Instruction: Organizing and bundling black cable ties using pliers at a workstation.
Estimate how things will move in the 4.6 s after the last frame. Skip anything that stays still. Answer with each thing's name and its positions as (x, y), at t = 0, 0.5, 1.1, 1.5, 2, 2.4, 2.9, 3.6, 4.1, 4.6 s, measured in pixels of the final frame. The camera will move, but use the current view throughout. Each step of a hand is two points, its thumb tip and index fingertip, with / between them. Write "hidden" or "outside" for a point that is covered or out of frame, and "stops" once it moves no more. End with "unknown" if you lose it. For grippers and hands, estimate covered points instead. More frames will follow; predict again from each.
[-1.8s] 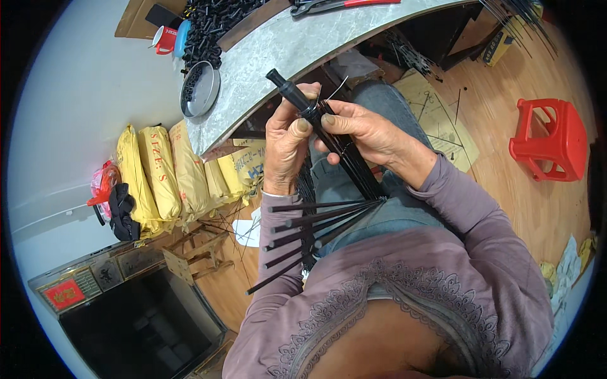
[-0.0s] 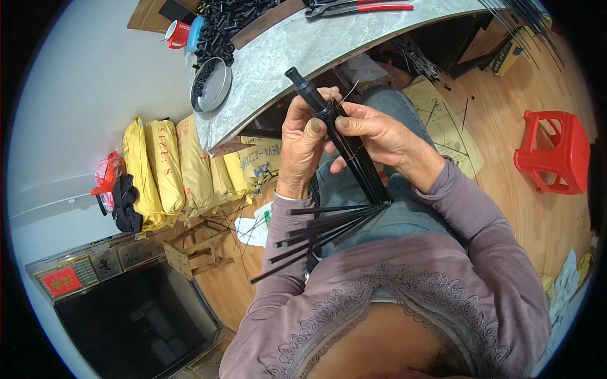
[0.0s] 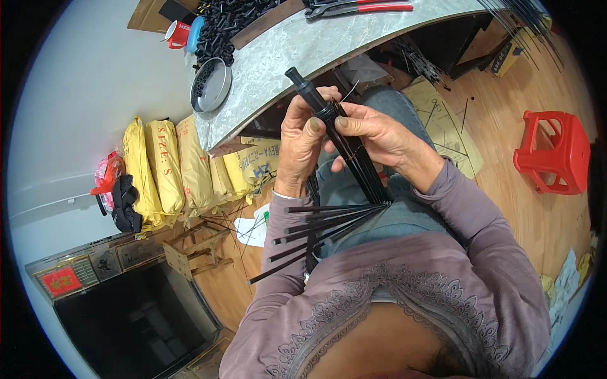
black umbrella rib bundle: (349, 148) (364, 136) (342, 132) (345, 131) (345, 134) (341, 138) stops
left hand: (319, 121)/(324, 92) (250, 182)/(307, 105) (331, 90)/(322, 77) (332, 91)/(323, 82) (327, 100)/(316, 87) (327, 99)/(316, 88) (326, 103)/(316, 88) (323, 105)/(314, 94) (325, 104)/(319, 91) (326, 104)/(320, 89)
right hand: (340, 118)/(320, 117) (349, 98)/(336, 102) (333, 99)/(331, 82) (341, 107)/(347, 90) (336, 109)/(352, 119) (329, 116)/(350, 123) (330, 118)/(349, 123) (332, 121)/(357, 124) (332, 123)/(361, 127) (331, 124)/(355, 129)

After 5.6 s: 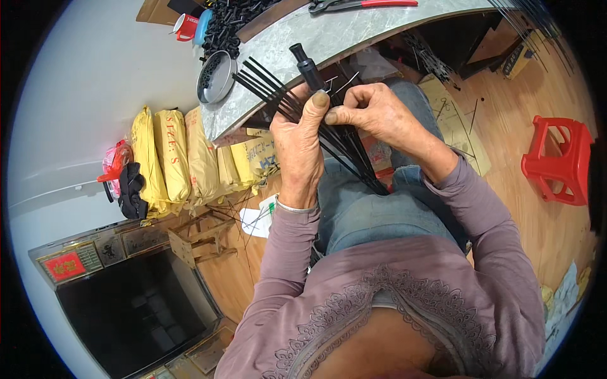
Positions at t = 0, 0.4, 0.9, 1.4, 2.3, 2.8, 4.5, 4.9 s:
left hand: (322, 95)/(315, 84) (316, 102)/(312, 85) (324, 105)/(322, 88) (319, 104)/(321, 87) (315, 92)/(318, 83) (317, 92)/(318, 84) (309, 92)/(340, 86) (314, 89)/(350, 87)
right hand: (327, 118)/(353, 123) (325, 118)/(350, 126) (335, 108)/(346, 122) (330, 112)/(341, 125) (333, 125)/(354, 130) (335, 125)/(356, 131) (332, 114)/(334, 95) (337, 118)/(337, 98)

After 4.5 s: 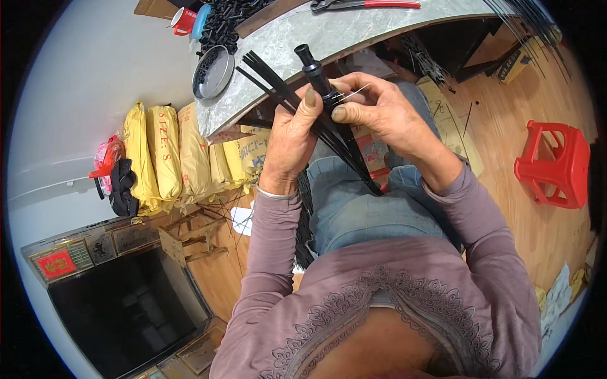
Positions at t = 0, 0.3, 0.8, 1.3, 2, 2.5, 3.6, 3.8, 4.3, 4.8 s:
black umbrella rib bundle: (339, 131) (339, 127) (331, 116) (336, 115) (341, 118) (327, 122) (330, 122) stops
red-handled pliers: (361, 4) (361, 4) (361, 4) (361, 4) (361, 4) (357, 5) (396, 145) (399, 142) (398, 148) (393, 151)
left hand: (311, 88)/(341, 84) (316, 85)/(351, 85) (300, 72)/(335, 75) (310, 72)/(343, 79) (318, 77)/(339, 78) (303, 88)/(338, 93) (305, 84)/(342, 92) (309, 85)/(343, 92) stops
right hand: (333, 112)/(334, 92) (338, 115)/(337, 96) (324, 89)/(332, 67) (338, 82)/(347, 87) (356, 82)/(361, 94) (367, 11)/(374, 2) (413, 154)/(406, 149) (416, 153)/(408, 147) (413, 155)/(403, 150) (399, 161)/(396, 157)

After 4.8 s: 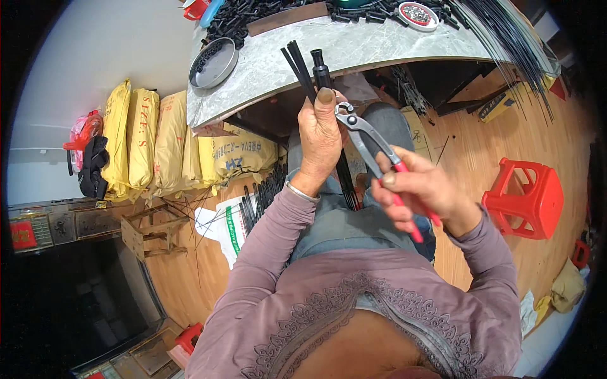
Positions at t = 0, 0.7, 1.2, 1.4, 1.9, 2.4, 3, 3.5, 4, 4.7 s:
black umbrella rib bundle: (333, 133) (339, 133) (334, 131) (341, 131) (331, 127) (334, 128) (337, 127) (347, 131) (342, 132) (334, 130)
red-handled pliers: (387, 166) (363, 162) (399, 118) (376, 87) (390, 121) (395, 115) (392, 137) (407, 172) (398, 165) (395, 160)
left hand: (322, 90)/(346, 105) (338, 88)/(345, 101) (319, 86)/(335, 102) (333, 85)/(346, 103) (316, 81)/(337, 103) (318, 82)/(342, 96) (319, 85)/(347, 100) (347, 99)/(360, 112) (335, 95)/(357, 113) (322, 97)/(349, 112)
right hand: (391, 176)/(387, 172) (353, 178)/(357, 172) (382, 143)/(380, 128) (354, 105)/(363, 92) (383, 131)/(392, 122) (408, 139)/(400, 113) (399, 154)/(395, 132) (402, 195)/(402, 187) (411, 193)/(409, 185) (417, 168)/(408, 172)

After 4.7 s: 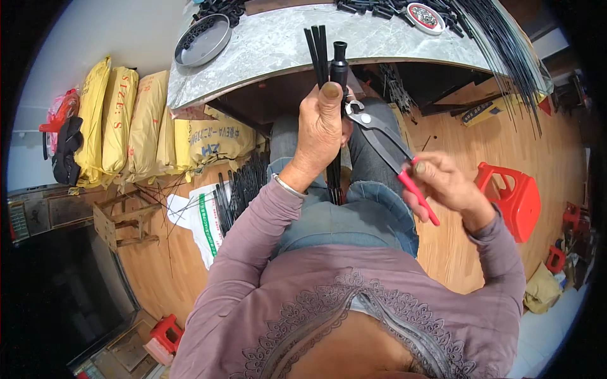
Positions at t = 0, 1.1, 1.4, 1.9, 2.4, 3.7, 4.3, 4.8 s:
black umbrella rib bundle: (333, 123) (346, 129) (347, 128) (341, 122) (341, 124) (317, 121) (325, 126) (326, 123)
red-handled pliers: (398, 161) (413, 171) (418, 163) (402, 154) (406, 135) (391, 102) (396, 99) (402, 111)
left hand: (327, 86)/(347, 105) (341, 91)/(365, 113) (342, 90)/(366, 112) (328, 78)/(357, 104) (342, 78)/(359, 104) (299, 74)/(325, 97) (320, 74)/(335, 108) (304, 79)/(335, 103)
right hand: (415, 170)/(403, 172) (416, 186)/(391, 177) (422, 180)/(401, 177) (395, 164)/(400, 182) (403, 154)/(414, 155) (405, 119)/(397, 83) (418, 104)/(394, 78) (412, 121)/(409, 91)

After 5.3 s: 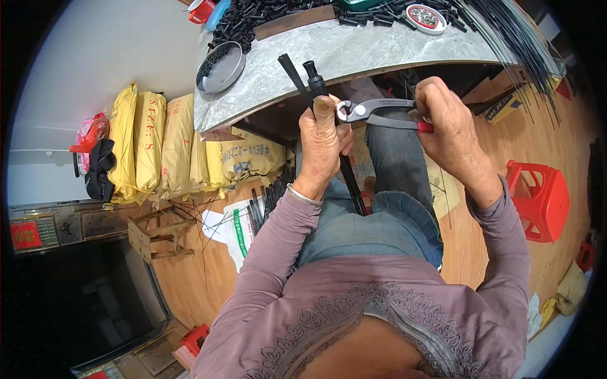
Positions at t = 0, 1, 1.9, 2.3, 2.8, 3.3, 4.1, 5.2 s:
black umbrella rib bundle: (333, 138) (336, 141) (343, 142) (347, 143) (346, 144) (343, 146) (338, 146) (344, 144)
red-handled pliers: (404, 114) (377, 156) (403, 153) (404, 168) (416, 161) (417, 157) (410, 148) (416, 169)
left hand: (318, 96)/(341, 117) (325, 94)/(340, 113) (337, 92)/(356, 108) (332, 99)/(364, 116) (342, 107)/(367, 117) (344, 106)/(366, 121) (332, 103)/(363, 121) (336, 100)/(381, 129)
right hand: (425, 121)/(425, 104) (383, 170)/(391, 155) (416, 180)/(412, 166) (421, 198)/(416, 185) (431, 196)/(426, 182) (431, 187)/(427, 168) (416, 180)/(408, 153) (420, 190)/(406, 190)

